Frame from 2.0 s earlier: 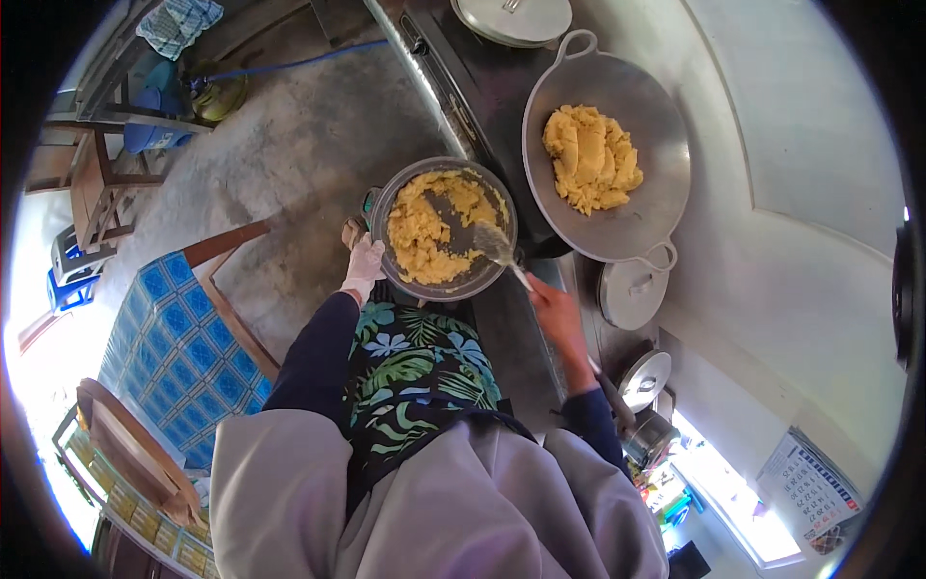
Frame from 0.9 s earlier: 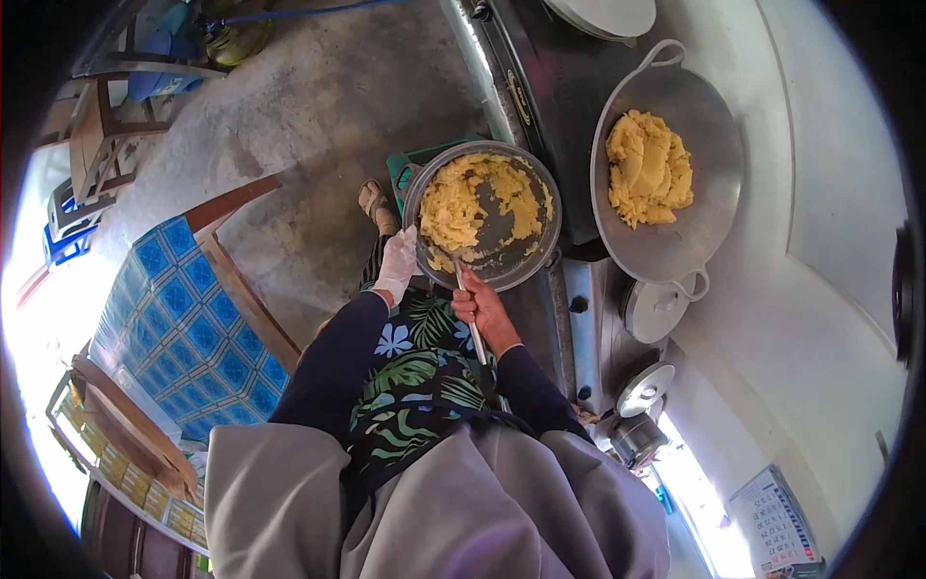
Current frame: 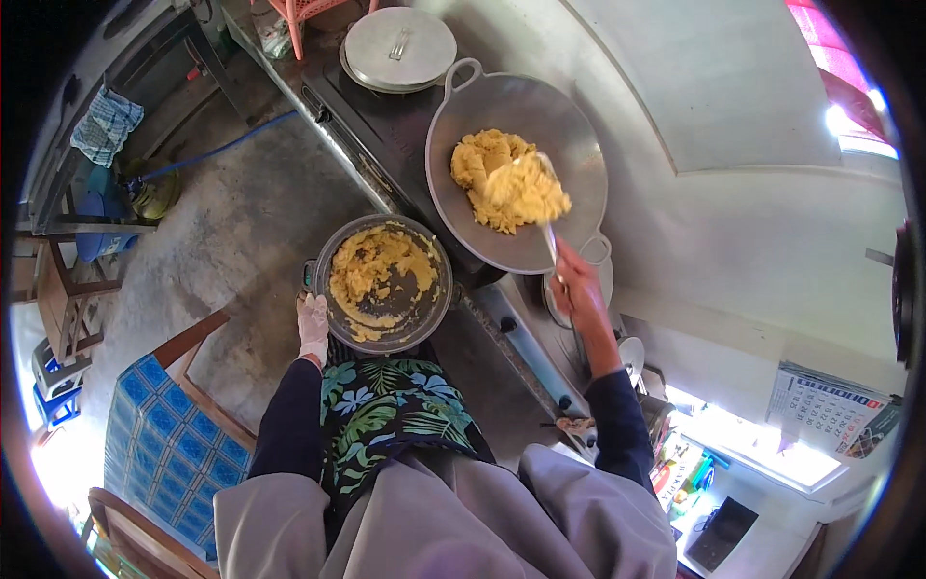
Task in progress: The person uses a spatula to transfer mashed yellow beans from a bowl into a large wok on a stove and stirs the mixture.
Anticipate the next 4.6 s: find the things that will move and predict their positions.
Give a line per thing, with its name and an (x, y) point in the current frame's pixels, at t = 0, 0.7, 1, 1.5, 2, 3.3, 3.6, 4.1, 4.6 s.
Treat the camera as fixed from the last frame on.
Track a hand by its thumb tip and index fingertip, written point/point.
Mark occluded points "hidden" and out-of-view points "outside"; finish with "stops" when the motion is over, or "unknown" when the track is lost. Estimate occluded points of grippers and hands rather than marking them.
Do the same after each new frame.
long metal spatula with wooden handle: (554, 258) (551, 218) (564, 242) (568, 277) (452, 290) (472, 321) (463, 310) (465, 326) (454, 332)
mashed yellow beans: (527, 191) (386, 268) stops
left hand: (318, 297)/(316, 290) (334, 300)/(335, 293) (331, 303)/(329, 296) (334, 302)/(335, 295) (336, 301)/(340, 300) (335, 302)/(339, 299) (333, 303)/(340, 302) (336, 303)/(340, 299) (346, 306)/(346, 296)
right hand: (559, 265)/(559, 241) (540, 212)/(549, 194) (548, 229)/(553, 215) (567, 278)/(571, 259) (448, 298)/(430, 266) (469, 326)/(468, 301) (462, 324)/(463, 298) (462, 331)/(465, 308) (458, 338)/(453, 316)

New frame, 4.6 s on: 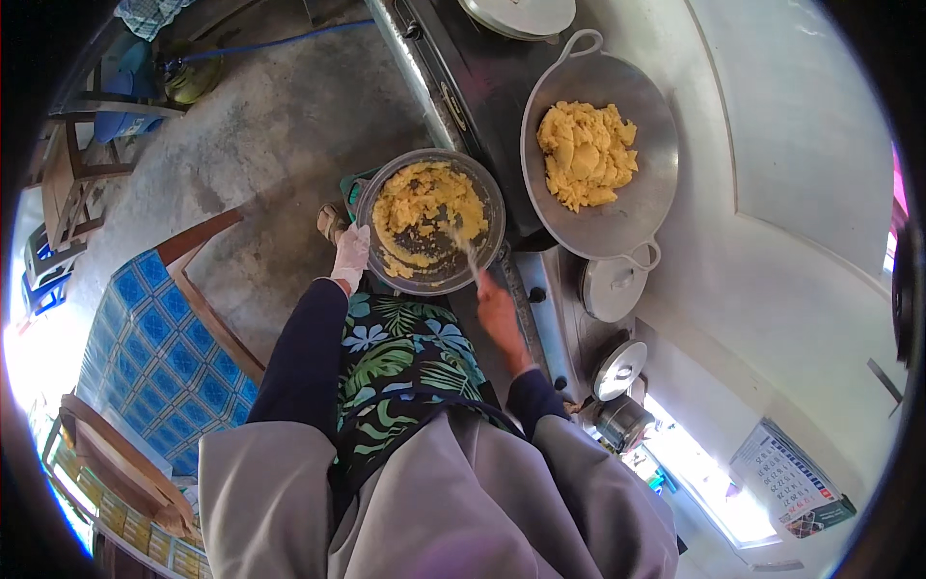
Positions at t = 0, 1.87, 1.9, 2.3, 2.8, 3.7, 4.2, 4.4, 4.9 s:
long metal spatula with wooden handle: (480, 284) (529, 278) (531, 279) (488, 292) (520, 284) (439, 290) (437, 287) (514, 263) (452, 273)
left hand: (364, 232)/(365, 221) (362, 224)/(372, 223) (363, 224)/(373, 223) (358, 236)/(357, 222) (358, 231)/(365, 224) (351, 215)/(370, 217) (356, 225)/(367, 219) (366, 238)/(370, 226) (356, 233)/(365, 223)
right hand: (483, 291)/(483, 267) (519, 283)/(500, 266) (518, 284)/(500, 267) (469, 296)/(454, 274) (493, 284)/(482, 272) (428, 293)/(425, 266) (430, 280)/(424, 269) (486, 259)/(476, 252) (433, 266)/(428, 255)

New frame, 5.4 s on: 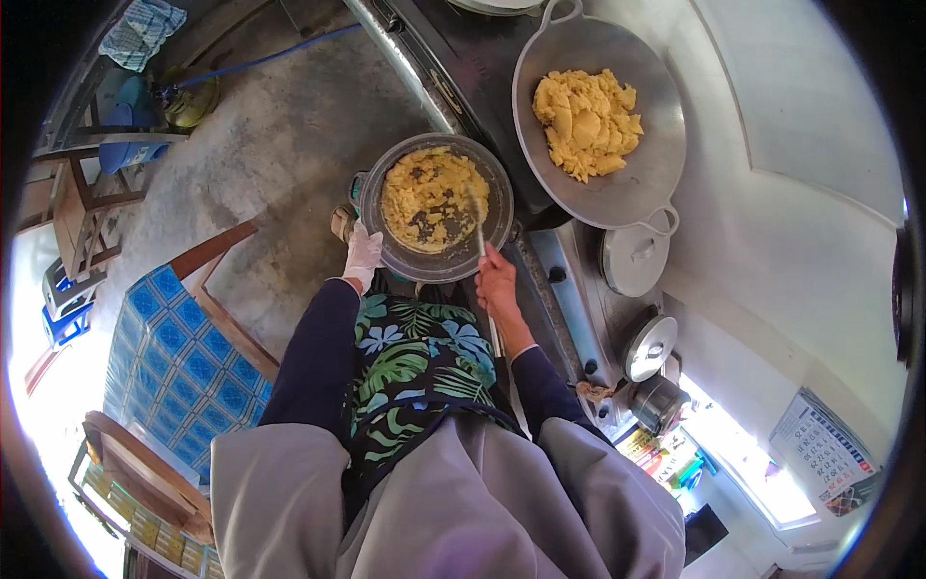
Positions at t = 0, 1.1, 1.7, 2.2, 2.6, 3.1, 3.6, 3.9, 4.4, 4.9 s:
long metal spatula with wooden handle: (485, 263) (498, 221) (510, 244) (504, 235) (533, 181) (502, 155) (498, 141) (496, 158) (516, 251) (494, 227)
left hand: (366, 228)/(367, 220) (372, 239)/(373, 226) (354, 231)/(366, 239) (390, 244)/(389, 246) (396, 243)/(397, 240) (381, 236)/(381, 233) (381, 242)/(378, 239) (382, 240)/(378, 237) (383, 245)/(382, 247) (372, 158)/(370, 142)
right hand: (471, 257)/(472, 241) (493, 224)/(485, 196) (498, 251)/(500, 243) (503, 248)/(501, 219) (506, 180)/(492, 167) (472, 176)/(479, 169) (471, 153)/(461, 149) (481, 165)/(463, 150) (505, 255)/(504, 235) (484, 219)/(477, 210)

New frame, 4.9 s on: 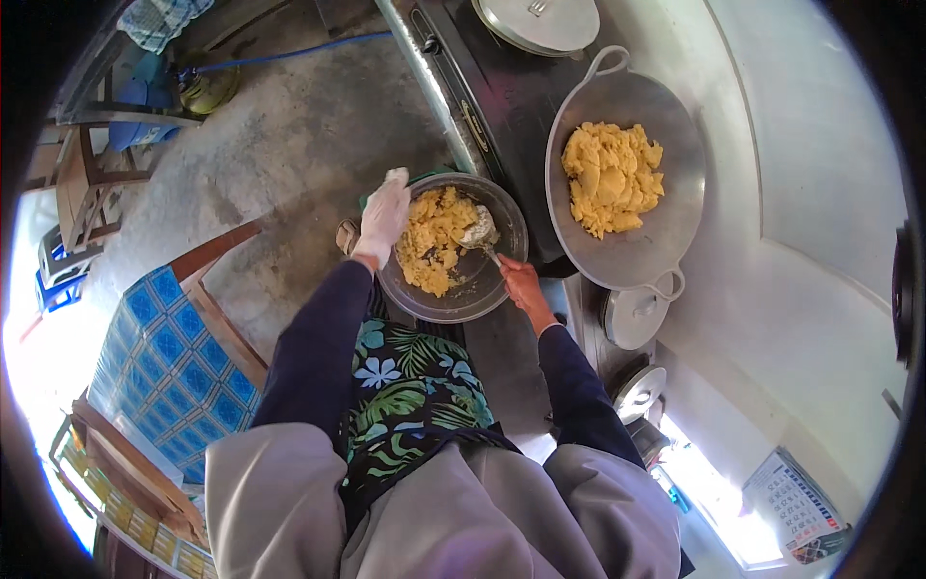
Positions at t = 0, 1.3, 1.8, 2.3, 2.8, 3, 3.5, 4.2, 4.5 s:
long metal spatula with wooden handle: (511, 275) (572, 333) (642, 220) (611, 324) (487, 269) (482, 262) (523, 286) (479, 261) (497, 274)
mashed yellow beans: (437, 232) (516, 260) (419, 246) (419, 246) (422, 244) (427, 243) (452, 266) (409, 257) (426, 271)
left hand: (407, 193)/(406, 176) (357, 229)/(355, 219) (385, 254)/(380, 243) (366, 255)/(369, 251) (379, 241)/(377, 223) (381, 243)/(379, 227) (376, 255)/(377, 236) (378, 250)/(380, 241) (376, 242)/(386, 235)
right hand: (503, 266)/(497, 255) (577, 350)/(574, 325) (635, 204)/(641, 189) (612, 334)/(611, 311) (475, 260)/(469, 248) (460, 254)/(453, 240) (511, 288)/(499, 272) (449, 260)/(438, 253) (468, 273)/(455, 264)

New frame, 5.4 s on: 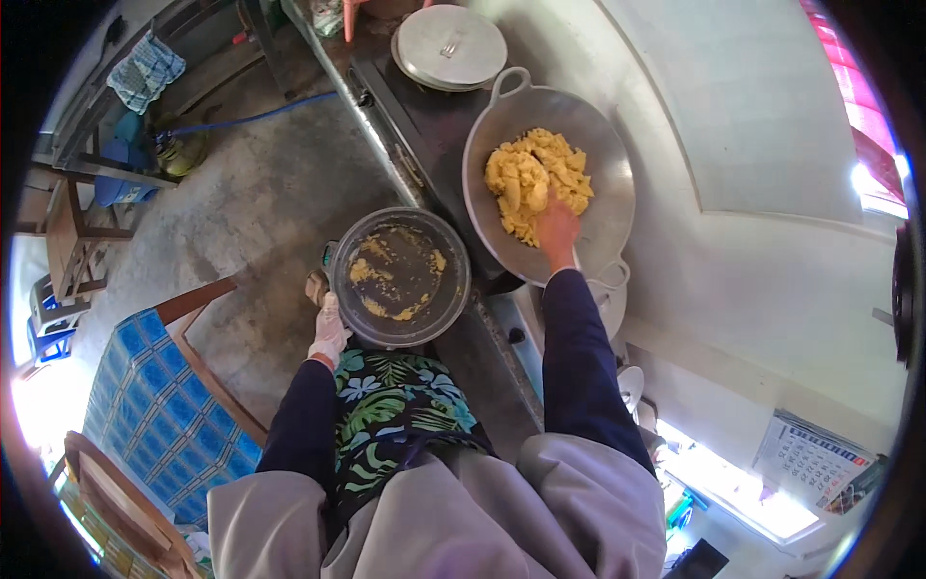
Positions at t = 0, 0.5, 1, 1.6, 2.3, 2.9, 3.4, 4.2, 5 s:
long metal spatula with wooden handle: (557, 229) (556, 253) (598, 259) (444, 283) (442, 331) (458, 316) (472, 310) (440, 280) (463, 323)
left hand: (333, 293)/(346, 292) (333, 299)/(343, 302) (341, 298)/(345, 298) (350, 297)/(354, 302) (351, 293)/(359, 298) (345, 298)/(348, 298) (339, 296)/(347, 298) (350, 305)/(330, 285) (353, 307)/(339, 291)
right hand: (554, 213)/(558, 201) (556, 245)/(561, 231) (592, 244)/(595, 229) (427, 283)/(411, 265) (444, 327)/(442, 310) (452, 319)/(450, 305) (464, 310)/(464, 293) (418, 270)/(412, 257) (441, 301)/(440, 310)

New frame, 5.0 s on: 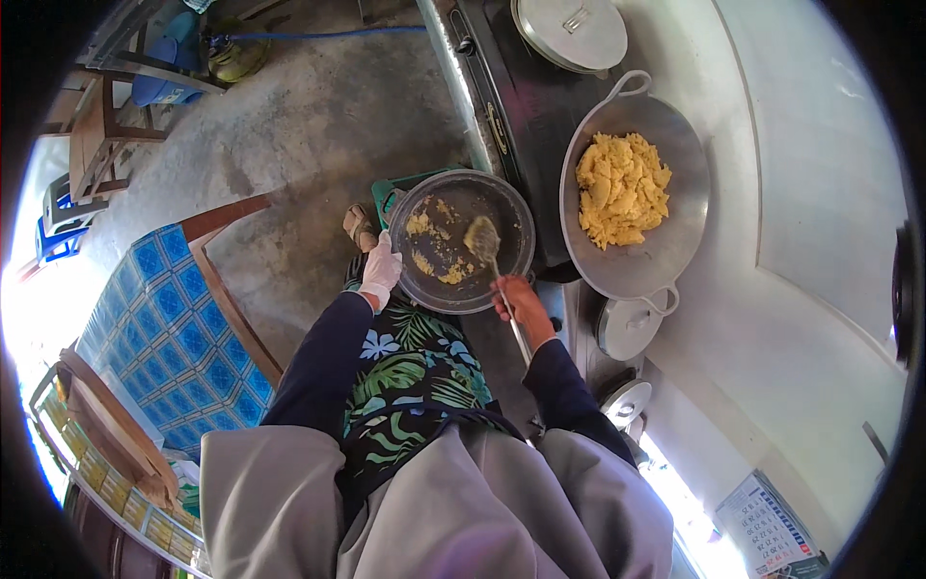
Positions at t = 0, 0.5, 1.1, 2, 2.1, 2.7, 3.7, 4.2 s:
long metal spatula with wooden handle: (505, 298) (461, 252) (499, 261) (479, 268) (478, 267) (520, 267) (523, 286) (488, 254)
left hand: (390, 255)/(378, 235) (388, 253)/(391, 246) (391, 256)/(392, 238) (402, 265)/(379, 235) (400, 267)/(381, 235) (384, 232)/(399, 239) (394, 246)/(400, 239) (385, 241)/(388, 239)
right hand: (488, 271)/(484, 279) (443, 234)/(449, 248) (485, 247)/(493, 259) (448, 247)/(454, 257) (447, 248)/(453, 257) (491, 272)/(492, 269) (500, 274)/(509, 274) (451, 247)/(464, 247)

